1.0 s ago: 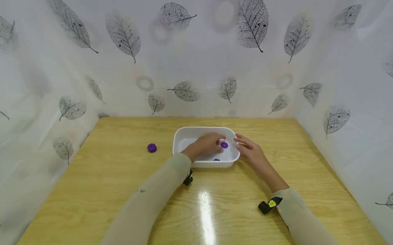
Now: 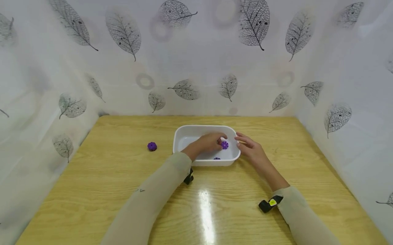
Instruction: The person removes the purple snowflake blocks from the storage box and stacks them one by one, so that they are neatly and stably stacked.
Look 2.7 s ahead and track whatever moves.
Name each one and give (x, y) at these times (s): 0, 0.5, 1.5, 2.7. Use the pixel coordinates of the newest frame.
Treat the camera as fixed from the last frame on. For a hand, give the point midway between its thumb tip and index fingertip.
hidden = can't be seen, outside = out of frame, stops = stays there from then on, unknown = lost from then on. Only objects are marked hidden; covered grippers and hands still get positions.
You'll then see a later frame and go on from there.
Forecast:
purple snowflake block: (225, 145) (224, 144) (187, 136) (150, 143)
left hand: (224, 144) (225, 146) (187, 138) (149, 143)

